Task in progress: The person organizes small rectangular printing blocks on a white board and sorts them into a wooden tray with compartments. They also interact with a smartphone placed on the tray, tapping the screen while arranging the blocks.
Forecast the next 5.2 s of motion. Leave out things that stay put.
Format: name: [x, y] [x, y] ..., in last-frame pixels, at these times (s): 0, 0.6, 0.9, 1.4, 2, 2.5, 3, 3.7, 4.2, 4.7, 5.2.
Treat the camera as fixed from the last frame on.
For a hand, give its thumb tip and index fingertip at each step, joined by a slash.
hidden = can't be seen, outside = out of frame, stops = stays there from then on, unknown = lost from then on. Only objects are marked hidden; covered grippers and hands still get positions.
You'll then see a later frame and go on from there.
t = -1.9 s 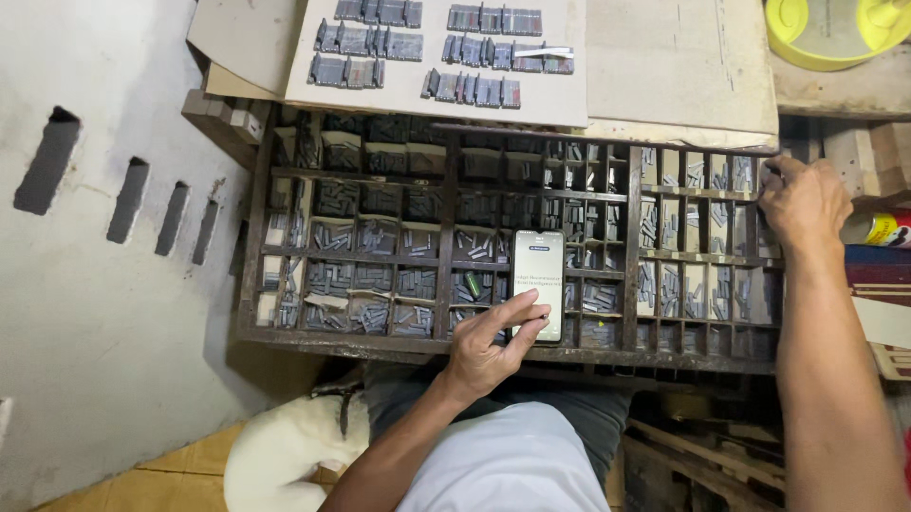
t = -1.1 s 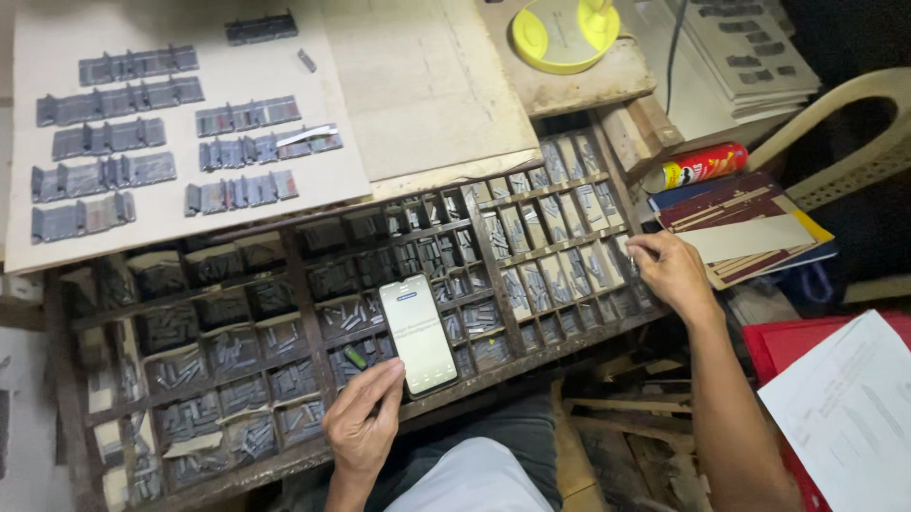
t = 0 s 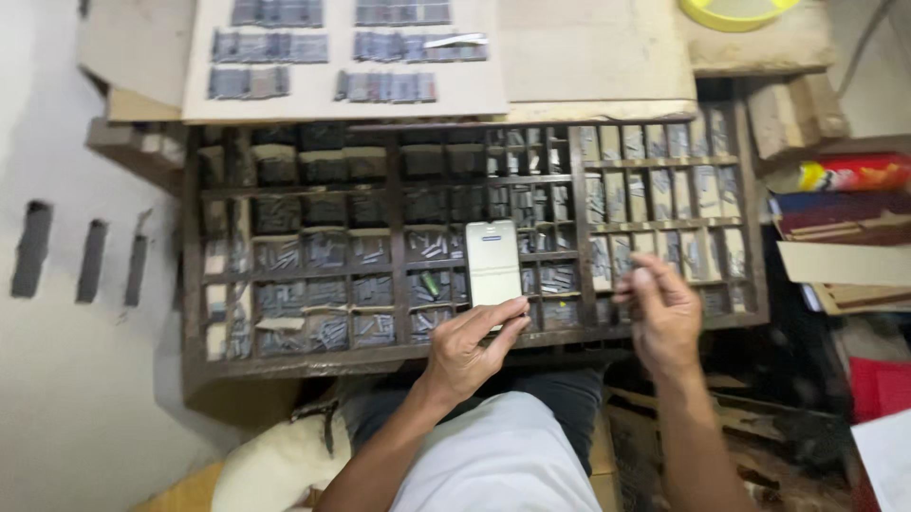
small stack of metal type pieces: hidden hidden [561, 329] [562, 334] [560, 336] hidden hidden hidden hidden [486, 305] [486, 309]
small gray metal type piece: hidden [604, 313] [577, 322] [572, 329] hidden hidden hidden hidden hidden hidden hidden
left hand: [526, 318]/[528, 299] [549, 329]/[555, 311] [564, 335]/[569, 315] [561, 337]/[570, 323] [551, 337]/[566, 323] [548, 340]/[566, 324] [549, 347]/[571, 335] [546, 368]/[565, 353] [514, 334]/[518, 322] [492, 315]/[485, 291] [496, 318]/[484, 291]
right hand: [638, 274]/[636, 257] [618, 319]/[618, 304] [586, 326]/[590, 311] [579, 329]/[586, 319] [575, 343]/[576, 331] [570, 336]/[563, 328] [562, 344]/[559, 330] [567, 366]/[573, 353] [578, 342]/[569, 330] [590, 307]/[585, 302] [590, 308]/[586, 303]

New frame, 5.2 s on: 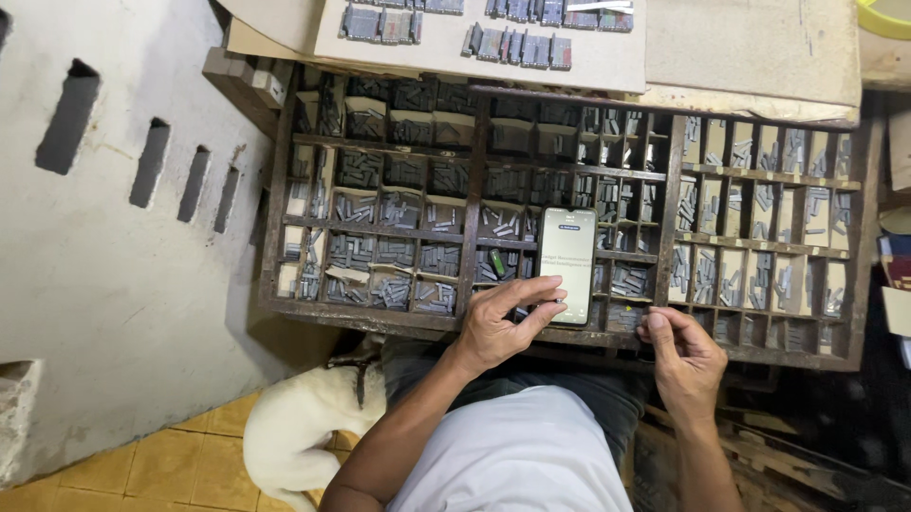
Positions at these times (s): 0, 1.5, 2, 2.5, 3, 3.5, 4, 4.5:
small stack of metal type pieces: [555, 299] hidden [706, 340] hidden hidden hidden hidden hidden
left hand: [563, 309]/[558, 279] [609, 340]/[633, 332] [690, 343]/[724, 334] [555, 325]/[587, 316] [523, 289]/[530, 284] [529, 299]/[545, 280] [521, 290]/[531, 276] [518, 291]/[528, 274]
right hand: [657, 317]/[652, 311] [779, 319]/[791, 297] [712, 342]/[709, 338] [736, 304]/[735, 283] [782, 237]/[785, 229] [781, 225]/[783, 214] [597, 305]/[565, 294] [641, 273]/[614, 260]

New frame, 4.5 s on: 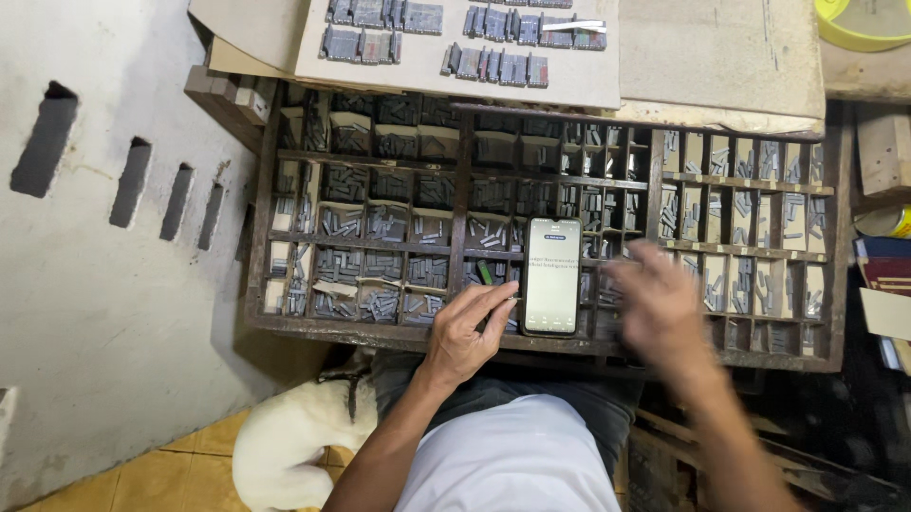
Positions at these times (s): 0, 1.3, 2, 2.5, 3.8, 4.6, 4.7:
left hand: [509, 300]/[518, 284] [539, 307]/[543, 290] [532, 306]/[536, 290] [515, 309]/[521, 297] [603, 324]/[620, 309] [603, 325]/[615, 309] [601, 328]/[610, 310]
right hand: [630, 280]/[603, 267] [800, 243]/[805, 232] [789, 220]/[789, 231] [759, 233]/[757, 220] [624, 329]/[623, 314] [624, 338]/[633, 326] [618, 339]/[627, 331]

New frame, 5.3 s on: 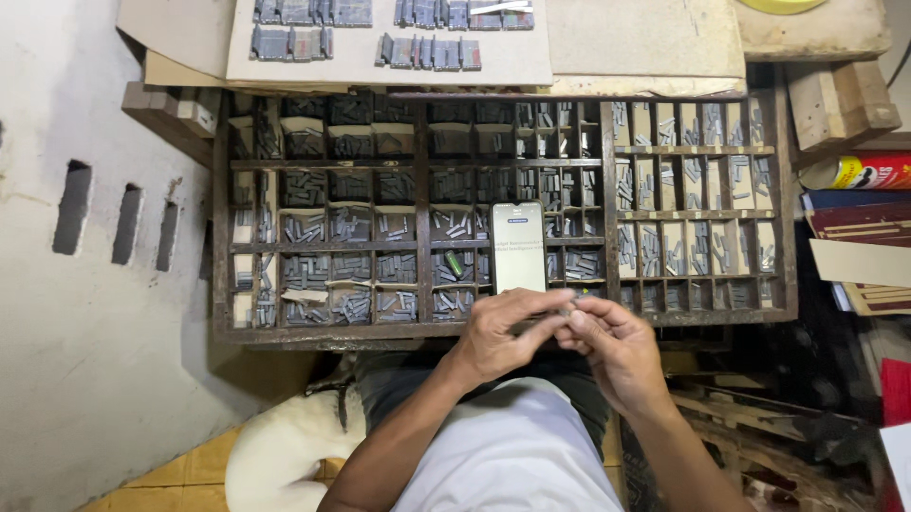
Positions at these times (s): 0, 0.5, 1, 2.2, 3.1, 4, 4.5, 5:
small stack of metal type pieces: [565, 309] [570, 311] [576, 313] hidden hidden hidden hidden [532, 286]
left hand: [565, 318]/[570, 294] [553, 308]/[564, 302] [563, 319]/[578, 302] [484, 287]/[485, 281] [488, 292]/[484, 273] [495, 294]/[498, 281] [520, 289]/[527, 279] [536, 294]/[531, 266]
right hand: [579, 317]/[576, 304] [589, 318]/[590, 305] [581, 321]/[587, 297] [533, 301]/[524, 289] [608, 277]/[605, 268] [655, 198]/[657, 174] [646, 202]/[651, 181] [655, 204]/[658, 186]

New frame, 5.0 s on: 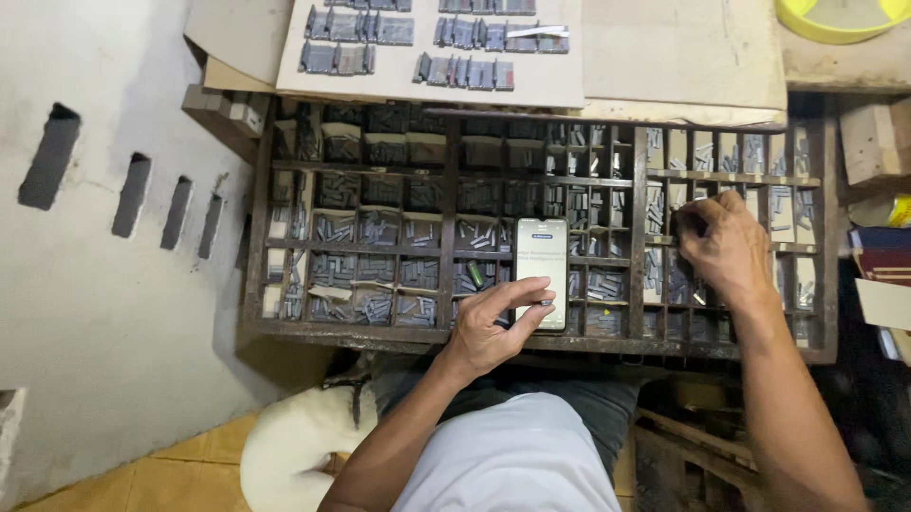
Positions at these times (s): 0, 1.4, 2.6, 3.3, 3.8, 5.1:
small stack of metal type pieces: [547, 302] [554, 303] [593, 303] [586, 312] [584, 314] hidden
small gray metal type piece: hidden [683, 206] [607, 302] [593, 311] hidden hidden
left hand: [550, 310]/[546, 282] [559, 314]/[554, 285] [595, 307]/[604, 292] [580, 314]/[594, 297] [580, 324]/[583, 297] [501, 309]/[504, 302]
right hand: [683, 228]/[688, 210] [699, 215]/[697, 201] [614, 307]/[610, 292] [600, 317]/[599, 304] [603, 333]/[604, 304] [766, 300]/[771, 295]

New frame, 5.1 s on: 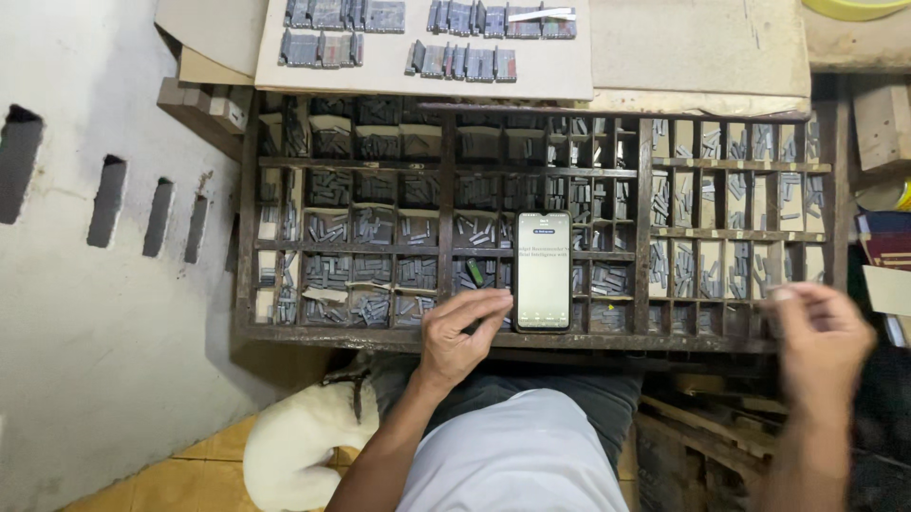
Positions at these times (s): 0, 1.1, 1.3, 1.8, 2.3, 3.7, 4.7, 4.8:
small metal type spacer: hidden hidden hidden [777, 246] [712, 292] hidden hidden hidden
left hand: [507, 308]/[510, 302] [601, 352]/[619, 333] [592, 349]/[620, 338] [587, 357]/[603, 346] [593, 353]/[607, 341] [558, 334]/[562, 314] [532, 304]/[535, 292] [528, 304]/[527, 294]
right hand: [777, 292]/[783, 286] [622, 344]/[603, 338] [716, 308]/[699, 302] [767, 266]/[769, 260] [721, 290]/[724, 276] [587, 325]/[579, 301] [666, 295]/[663, 285] [758, 295]/[754, 280]

